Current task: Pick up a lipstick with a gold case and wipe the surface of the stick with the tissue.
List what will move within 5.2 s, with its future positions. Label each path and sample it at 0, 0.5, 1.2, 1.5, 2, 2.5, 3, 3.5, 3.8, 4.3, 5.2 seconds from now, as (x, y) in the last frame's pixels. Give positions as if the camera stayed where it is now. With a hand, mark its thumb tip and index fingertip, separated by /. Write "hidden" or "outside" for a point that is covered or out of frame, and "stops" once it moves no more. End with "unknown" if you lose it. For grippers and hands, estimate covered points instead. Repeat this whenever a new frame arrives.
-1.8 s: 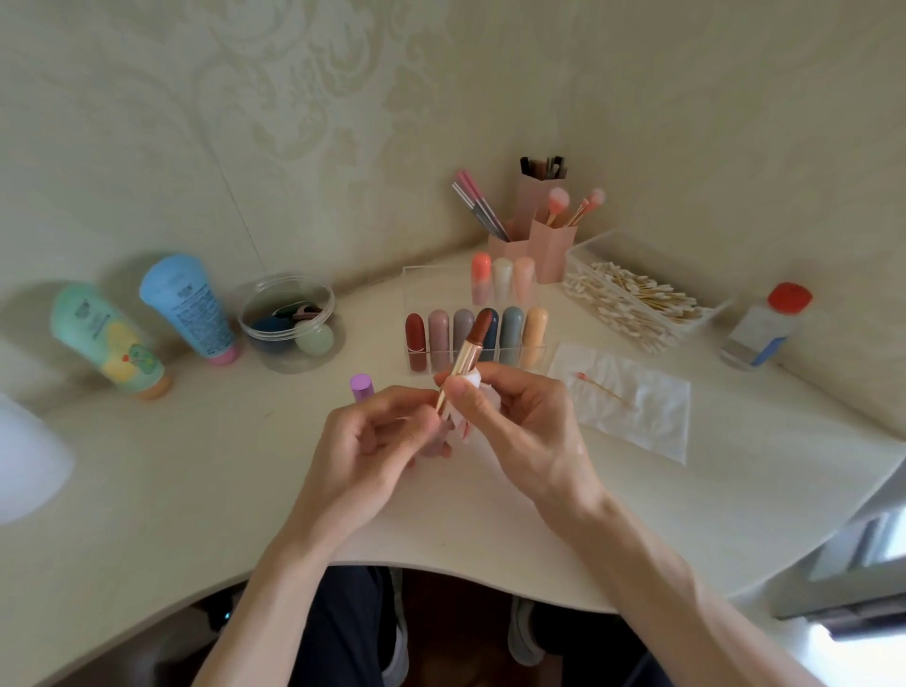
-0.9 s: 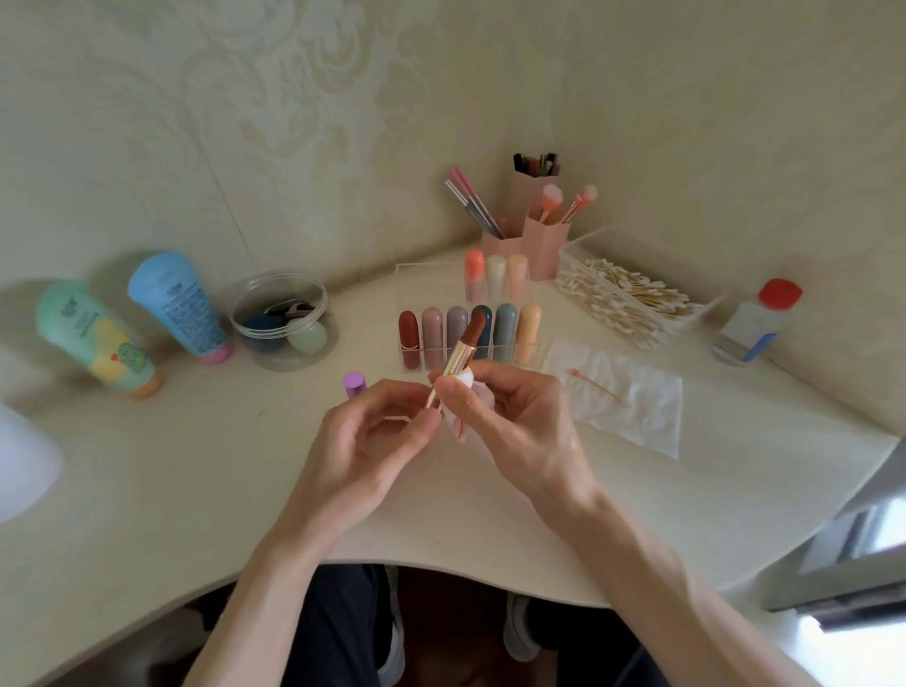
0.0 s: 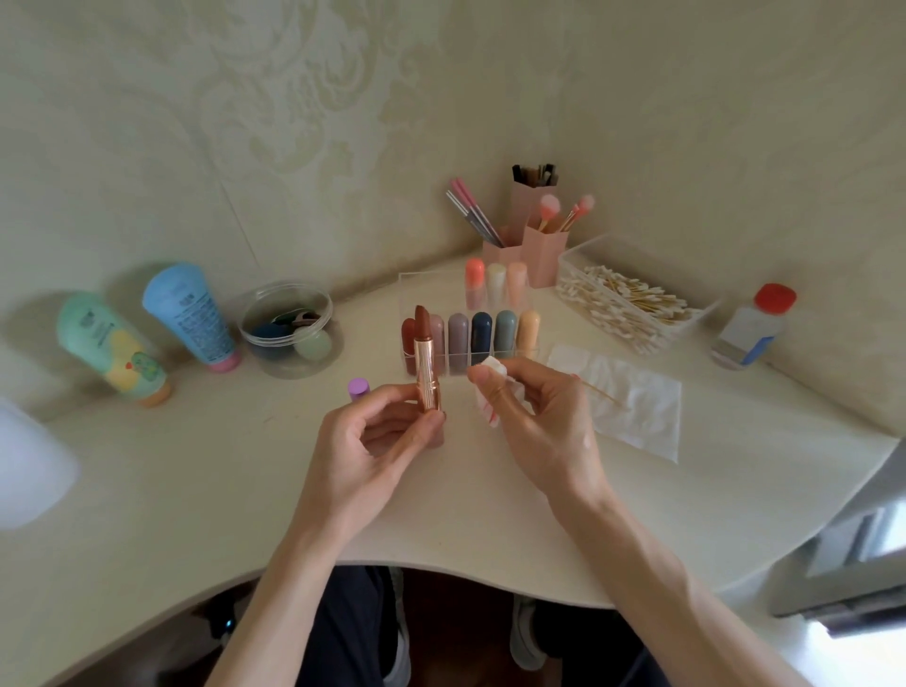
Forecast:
lipstick with gold case: (428, 380) (457, 375) (459, 357) stops
purple lipstick cap: (360, 390) (360, 390) (360, 390) (360, 390) (360, 390) (376, 401) (390, 407) (384, 399) (387, 401) (382, 398) (400, 403)
crumpled stained tissue: (491, 390) (513, 385) (507, 392) (506, 391) (499, 391) (453, 426) (446, 418) (436, 426) (437, 421) (427, 423) (445, 428)
left hand: (437, 420)/(433, 402) (464, 410)/(451, 389) (463, 394)/(456, 363) (464, 397)/(452, 362) (375, 387)/(342, 355) (383, 402)/(379, 388) (397, 421)/(397, 400) (390, 414)/(390, 393) (394, 418)/(394, 396) (388, 415)/(388, 394) (395, 402)/(413, 402)
right hand: (479, 368)/(480, 401) (508, 355)/(502, 388) (501, 362)/(499, 401) (499, 361)/(501, 403) (482, 378)/(488, 412) (428, 419)/(448, 398) (417, 432)/(432, 403) (425, 418)/(422, 399) (427, 418)/(424, 395) (414, 433)/(417, 403) (434, 416)/(428, 407)

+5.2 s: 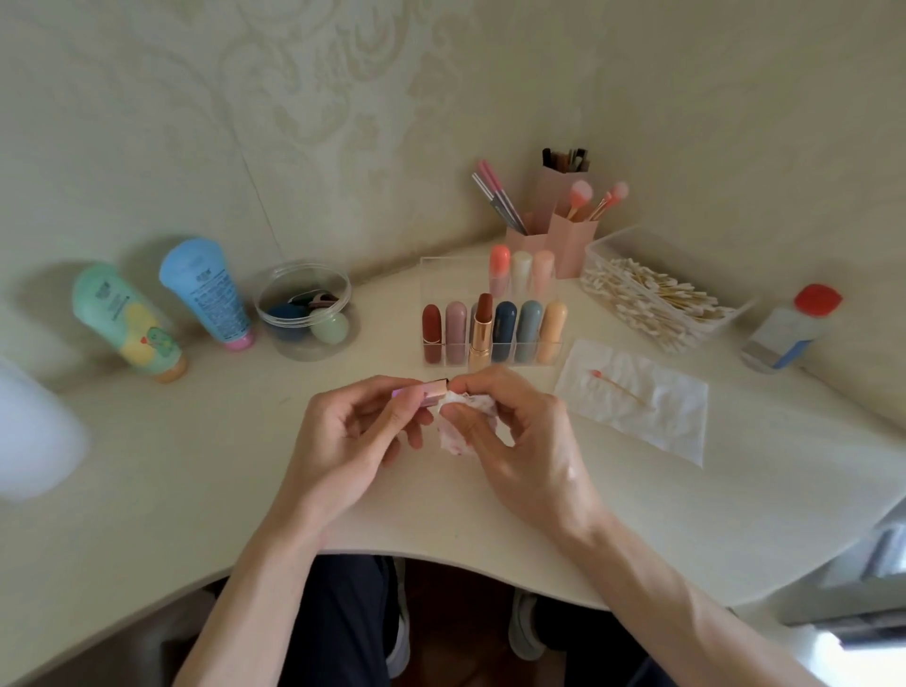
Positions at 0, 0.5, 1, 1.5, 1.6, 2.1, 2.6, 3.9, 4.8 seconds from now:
left hand: (416, 390)/(434, 392) (410, 385)/(433, 402) (411, 387)/(429, 398) (418, 398)/(429, 391) (419, 400)/(426, 382) (408, 382)/(433, 379) (400, 378)/(433, 406) (414, 389)/(422, 362) (417, 396)/(431, 387)

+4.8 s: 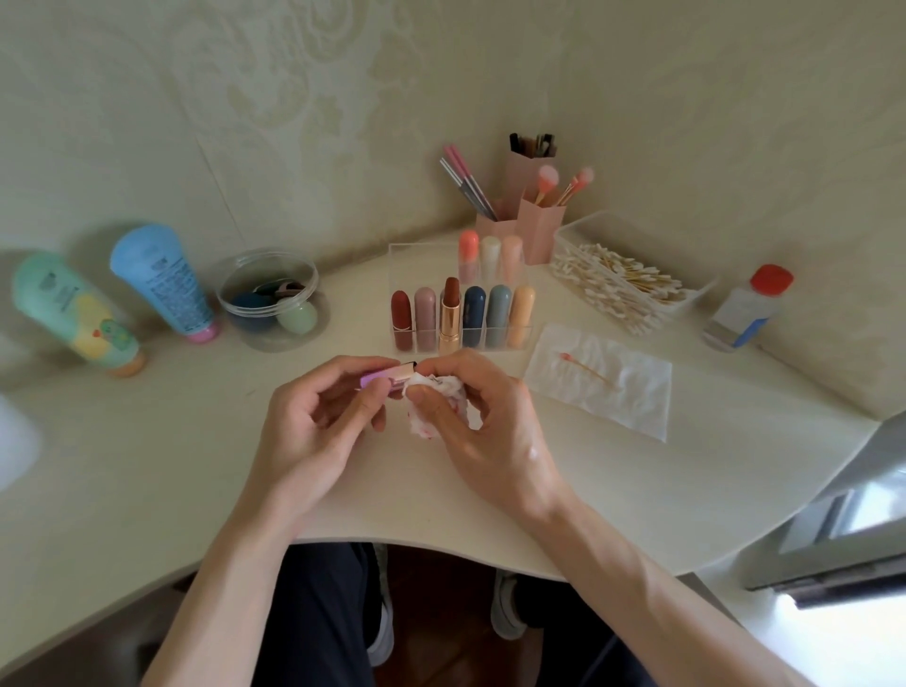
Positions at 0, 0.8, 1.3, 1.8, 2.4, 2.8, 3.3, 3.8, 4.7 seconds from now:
lipstick with gold case: (450, 326) (450, 326) (450, 326) (450, 326) (450, 326) (450, 326) (450, 326) (454, 333) (473, 319)
purple lipstick cap: (388, 375) (391, 377) (388, 376) (345, 372) (351, 360) (351, 349) stops
crumpled stained tissue: (436, 402) (435, 402) (433, 404) (456, 397) (443, 402) (446, 399) (427, 423) stops
left hand: (386, 382)/(400, 373) (371, 368)/(403, 376) (382, 382)/(398, 372) (353, 372)/(330, 365) (359, 371)/(355, 343) (362, 367)/(348, 325) (414, 350)/(394, 333) (470, 354)/(446, 348) (480, 364)/(475, 360)
right hand: (419, 389)/(417, 378) (419, 389)/(416, 379) (419, 392)/(419, 384) (440, 389)/(431, 374) (436, 402)/(427, 367) (443, 390)/(442, 357) (457, 377)/(450, 377) (488, 377)/(473, 362) (596, 361)/(598, 361)

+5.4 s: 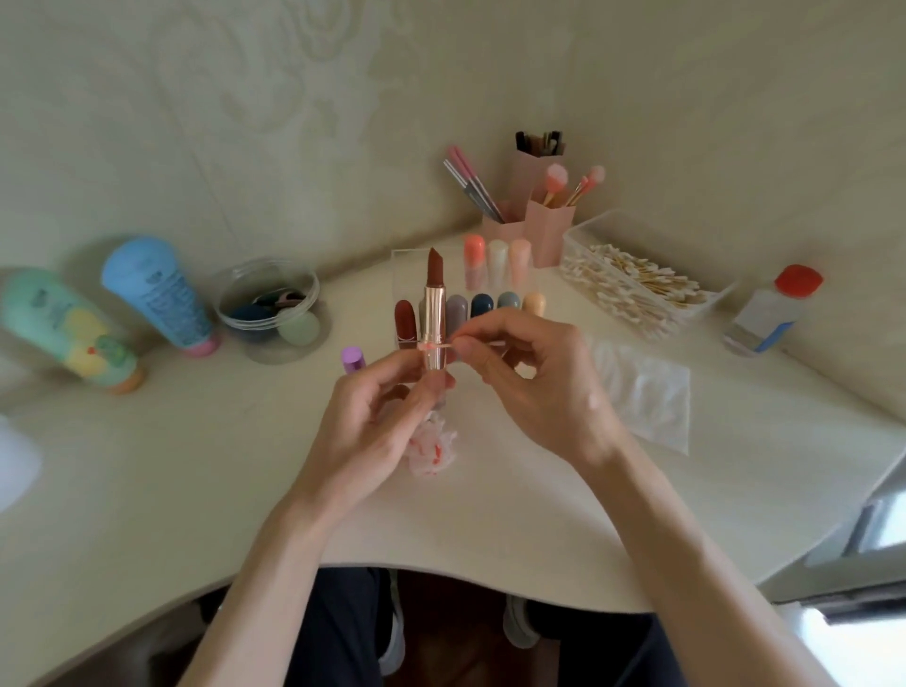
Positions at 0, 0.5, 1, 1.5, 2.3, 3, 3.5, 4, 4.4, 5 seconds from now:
lipstick with gold case: (435, 329) (432, 333) (428, 334) (424, 333) (430, 343) (427, 343) (431, 347) (426, 350) (425, 351) (434, 348)
pink-stained cotton swab: (456, 346) (451, 350) (448, 356) (460, 352) (450, 363) (449, 359) (452, 366) (448, 369) (456, 371) (457, 367)
left hand: (439, 375)/(456, 368) (422, 370)/(450, 369) (434, 371)/(440, 357) (429, 369)/(440, 359) (439, 383)/(432, 359) (435, 377)/(431, 363) (445, 388)/(436, 369) (442, 386)/(430, 369) (439, 384)/(449, 367) (435, 386)/(421, 370)
right hand: (463, 348)/(459, 344) (462, 347)/(446, 342) (463, 354)/(452, 350) (468, 354)/(461, 352) (467, 361)/(448, 355) (460, 361)/(452, 357) (457, 362)/(442, 348) (455, 366)/(443, 358) (458, 366)/(445, 360) (465, 366)/(455, 367)

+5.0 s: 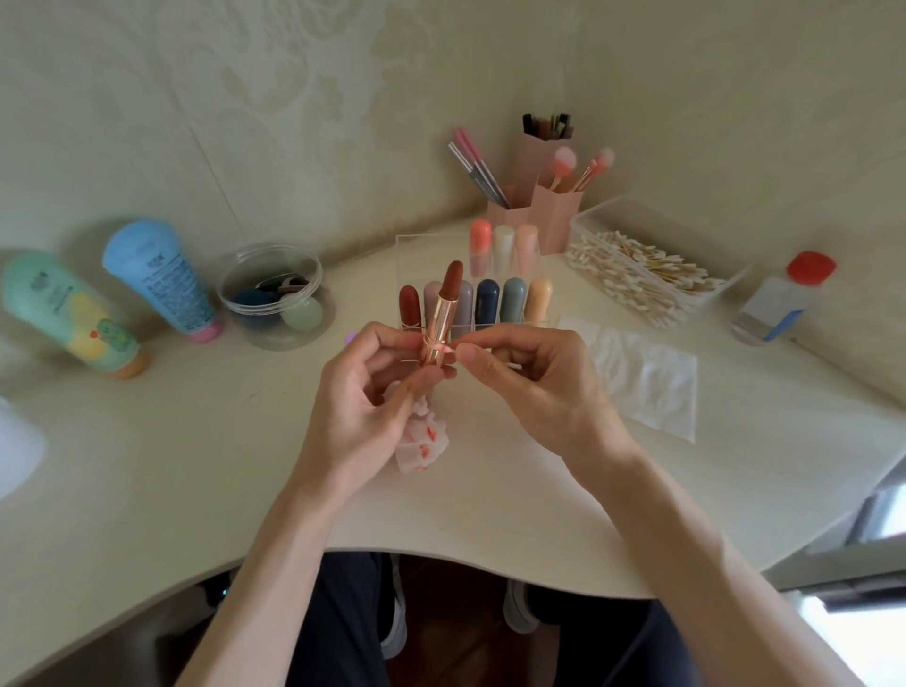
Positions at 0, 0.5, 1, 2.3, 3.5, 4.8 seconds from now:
left hand: (440, 372)/(426, 356) (438, 367)/(440, 347) (438, 367)/(439, 352) (426, 361)/(437, 341) (450, 375)/(451, 350) (439, 366)/(443, 346)

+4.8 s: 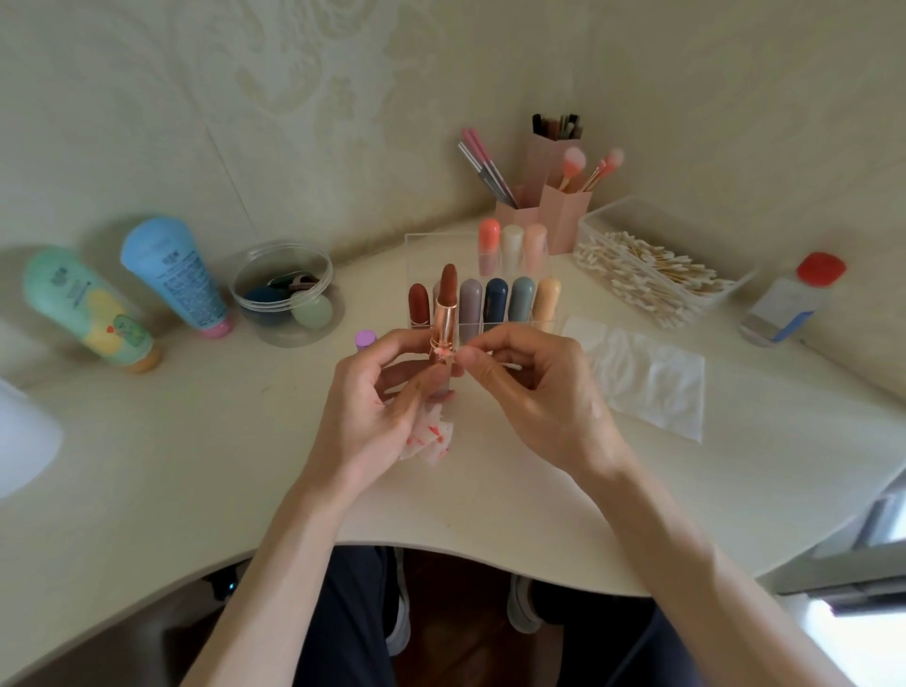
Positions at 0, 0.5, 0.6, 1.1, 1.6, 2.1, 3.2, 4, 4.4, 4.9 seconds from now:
lipstick with gold case: (443, 337) (440, 336) (441, 338) (435, 336) (446, 335) (454, 337) (446, 336) (442, 328) (433, 326) (480, 339)
pink-stained cotton swab: (467, 357) (470, 358) (469, 358) (477, 356) (466, 358) (469, 354) (467, 355) (477, 349) (497, 339) (550, 324)
left hand: (448, 364)/(453, 344) (453, 367)/(448, 351) (450, 366)/(448, 350) (443, 362)/(453, 350) (448, 363)/(470, 338) (443, 365)/(449, 342) (429, 361)/(455, 366) (437, 361)/(443, 344) (440, 358)/(439, 340) (490, 366)/(469, 355)
right hand: (468, 353)/(461, 358) (472, 358)/(465, 359) (473, 357)/(465, 364) (482, 349)/(472, 364) (467, 352)/(464, 346) (472, 356)/(465, 345) (468, 354)/(468, 361) (480, 350)/(474, 359) (492, 337)/(486, 346) (542, 310)/(538, 327)

